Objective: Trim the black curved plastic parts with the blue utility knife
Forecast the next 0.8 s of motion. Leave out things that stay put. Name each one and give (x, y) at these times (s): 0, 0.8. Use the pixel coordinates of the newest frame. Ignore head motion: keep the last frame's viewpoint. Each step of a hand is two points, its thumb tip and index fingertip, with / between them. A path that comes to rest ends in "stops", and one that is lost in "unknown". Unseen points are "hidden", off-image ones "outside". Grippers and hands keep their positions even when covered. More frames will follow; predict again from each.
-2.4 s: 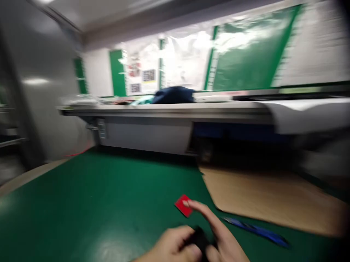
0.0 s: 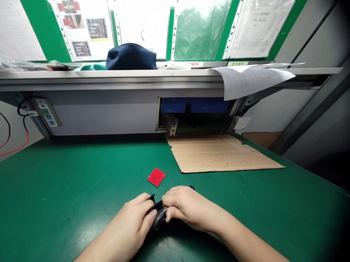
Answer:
blue utility knife: (191, 188) (190, 178)
black curved plastic part: (158, 215) (147, 210)
left hand: (154, 207)/(158, 219) (148, 192)/(154, 197)
right hand: (160, 215)/(176, 210) (155, 210)/(161, 190)

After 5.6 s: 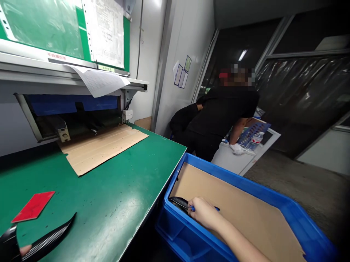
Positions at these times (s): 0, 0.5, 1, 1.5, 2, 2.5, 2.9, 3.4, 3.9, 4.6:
blue utility knife: (203, 209) (203, 208) (142, 190) (31, 178) (55, 178) (58, 196) (60, 200) (27, 201) (51, 182) (70, 184)
black curved plastic part: (50, 239) (50, 239) (50, 239) (50, 239) (50, 239) (50, 239) (36, 241) (18, 246) outside outside
right hand: (195, 213)/(193, 215) (191, 212)/(192, 212) (129, 200)/(129, 184) outside/(2, 223) outside/(33, 218) (41, 236)/(55, 208) (60, 205)/(50, 216) outside/(4, 215) outside/(9, 224) (14, 249)/(36, 226)

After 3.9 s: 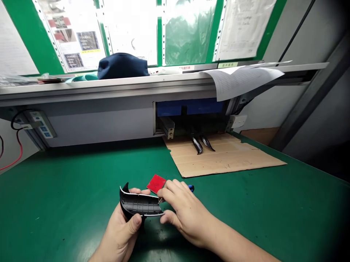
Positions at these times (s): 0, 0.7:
left hand: (139, 210)/(138, 191) (140, 218)/(139, 199)
right hand: (162, 221)/(158, 202) (157, 222)/(169, 217)

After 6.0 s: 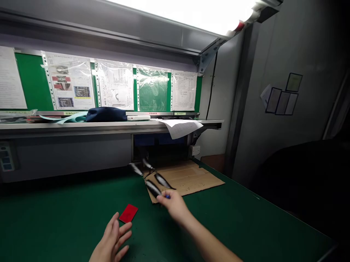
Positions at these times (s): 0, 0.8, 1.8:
blue utility knife: (167, 196) (165, 218) (165, 218)
red square pad: (129, 213) (124, 212) (118, 212)
black plastic parts on a sprue: (149, 175) (86, 227) (97, 240)
right hand: (158, 196)/(161, 201) (132, 226)/(120, 213) (120, 223)/(113, 213)

